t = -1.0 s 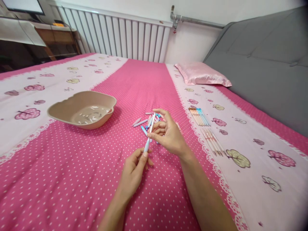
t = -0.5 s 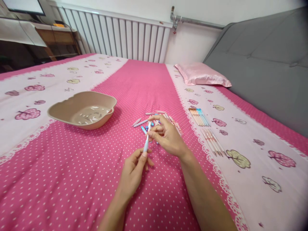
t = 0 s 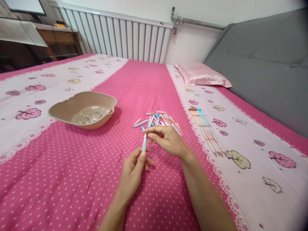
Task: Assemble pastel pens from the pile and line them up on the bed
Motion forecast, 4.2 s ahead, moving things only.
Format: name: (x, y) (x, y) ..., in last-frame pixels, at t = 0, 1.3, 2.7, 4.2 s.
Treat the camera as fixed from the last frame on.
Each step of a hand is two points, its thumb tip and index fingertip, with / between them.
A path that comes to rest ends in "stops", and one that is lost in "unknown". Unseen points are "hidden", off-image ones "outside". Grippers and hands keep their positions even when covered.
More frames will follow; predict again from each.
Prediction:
right hand: (148, 136)/(141, 134) (162, 130)/(156, 124) (170, 134)/(163, 129) (162, 133)/(161, 133)

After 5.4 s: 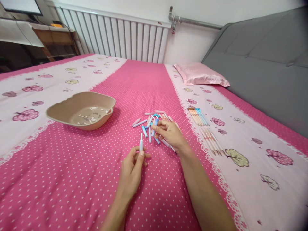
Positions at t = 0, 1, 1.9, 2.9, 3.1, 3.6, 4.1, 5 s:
pale lavender pen grip barrel: (141, 146) (145, 149) (146, 151) (148, 154) (146, 160) stops
light blue upper pen barrel: (154, 127) (150, 133) (149, 134) (149, 135) (146, 137) stops
left hand: (144, 151)/(145, 151) (147, 153)/(150, 153) (148, 153)/(151, 151) (152, 155)/(153, 156) (149, 154)/(152, 154) (149, 155)/(153, 158) (148, 154)/(153, 157) (148, 154)/(153, 155)
right hand: (151, 127)/(154, 130) (147, 133)/(145, 131) (147, 141)/(140, 132) (144, 148)/(147, 138) (148, 147)/(142, 130) (146, 145)/(142, 133) (148, 142)/(141, 129) (148, 143)/(139, 130)

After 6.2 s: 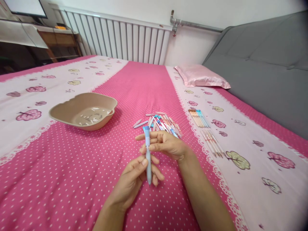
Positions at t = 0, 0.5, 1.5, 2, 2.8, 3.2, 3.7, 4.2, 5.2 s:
pale lavender pen grip barrel: (149, 171) (146, 162) (139, 154) (140, 154) (140, 154) (140, 154) (140, 154) (140, 153) (147, 154)
light blue upper pen barrel: (147, 141) (146, 138) (137, 137) (138, 136) (139, 137) (139, 137) (139, 137) (140, 137) (151, 140)
bright blue pen topper: hidden hidden hidden hidden hidden (149, 128) (151, 130) (152, 133) (161, 119)
left hand: (150, 159)/(159, 164) (151, 153)/(153, 155) (144, 151)/(144, 151) (145, 151)/(145, 151) (146, 151)/(146, 151) (145, 151)/(146, 151) (145, 151)/(145, 152) (146, 151)/(146, 153) (152, 156)/(152, 151)
right hand: (148, 150)/(136, 139) (144, 145)/(137, 138) (163, 126)/(158, 120) (152, 133)/(150, 123) (154, 132)/(149, 125) (154, 134)/(150, 123) (154, 132)/(149, 127) (154, 133)/(150, 132) (162, 121)/(159, 113)

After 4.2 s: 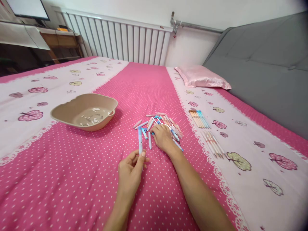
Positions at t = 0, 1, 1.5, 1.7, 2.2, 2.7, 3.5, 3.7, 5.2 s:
pale lavender pen grip barrel: (141, 154) (147, 155) (148, 157) (148, 157) (148, 155) (143, 154) (131, 149) (130, 148) (175, 117)
light blue upper pen barrel: (140, 137) (151, 141) (154, 142) (153, 142) (151, 142) (144, 140) (127, 136) (127, 135) (180, 105)
bright blue pen topper: (153, 133) (162, 120) (159, 128) (159, 128) (154, 130) (144, 127) (122, 123) (122, 122) (184, 96)
left hand: (146, 152)/(146, 154) (152, 157)/(152, 152) (153, 157)/(153, 152) (152, 157)/(153, 152) (152, 157)/(153, 151) (148, 154)/(148, 148) (135, 149)/(134, 144) (135, 149)/(134, 144) (140, 149)/(138, 147)
right hand: (154, 134)/(150, 132) (162, 122)/(159, 114) (159, 132)/(156, 125) (159, 132)/(156, 125) (156, 136)/(150, 126) (148, 150)/(144, 137) (128, 162)/(133, 154) (128, 159)/(133, 153) (170, 121)/(173, 121)

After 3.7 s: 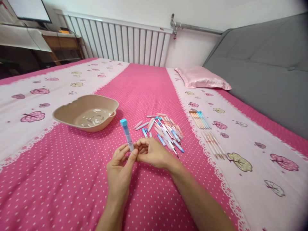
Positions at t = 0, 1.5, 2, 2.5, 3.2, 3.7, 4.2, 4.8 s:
pale lavender pen grip barrel: (132, 149) (178, 116) (212, 114) (217, 118) (211, 123) stops
light blue upper pen barrel: (128, 136) (182, 104) (214, 105) (216, 111) (207, 115) stops
bright blue pen topper: (124, 123) (185, 95) (216, 98) (216, 106) (205, 111) stops
left hand: (136, 149)/(135, 144) (142, 150)/(139, 148) (144, 151)/(140, 149) (143, 151)/(139, 148) stops
right hand: (130, 160)/(134, 154) (171, 122)/(174, 122) (204, 121)/(206, 122) (215, 122)/(218, 121) (212, 122)/(215, 123) (210, 121)/(212, 121) stops

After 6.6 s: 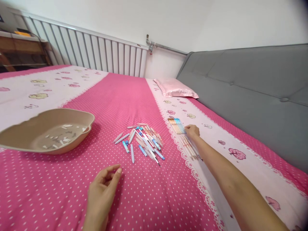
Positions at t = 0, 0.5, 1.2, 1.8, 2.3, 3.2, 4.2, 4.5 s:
pale lavender pen grip barrel: (132, 153) (132, 153) (132, 153) (133, 155) (117, 162) (117, 165) stops
left hand: (122, 169)/(118, 166) (123, 170)/(120, 167) (124, 171)/(122, 169) (126, 172)/(124, 170) (127, 169)/(122, 164) (126, 169)/(124, 168) stops
right hand: (185, 129)/(185, 129) (165, 111)/(165, 109) (144, 139)/(142, 137) (131, 156)/(132, 148) (118, 164)/(115, 149) (137, 143)/(133, 136) (158, 143)/(154, 141) (155, 144)/(153, 142)

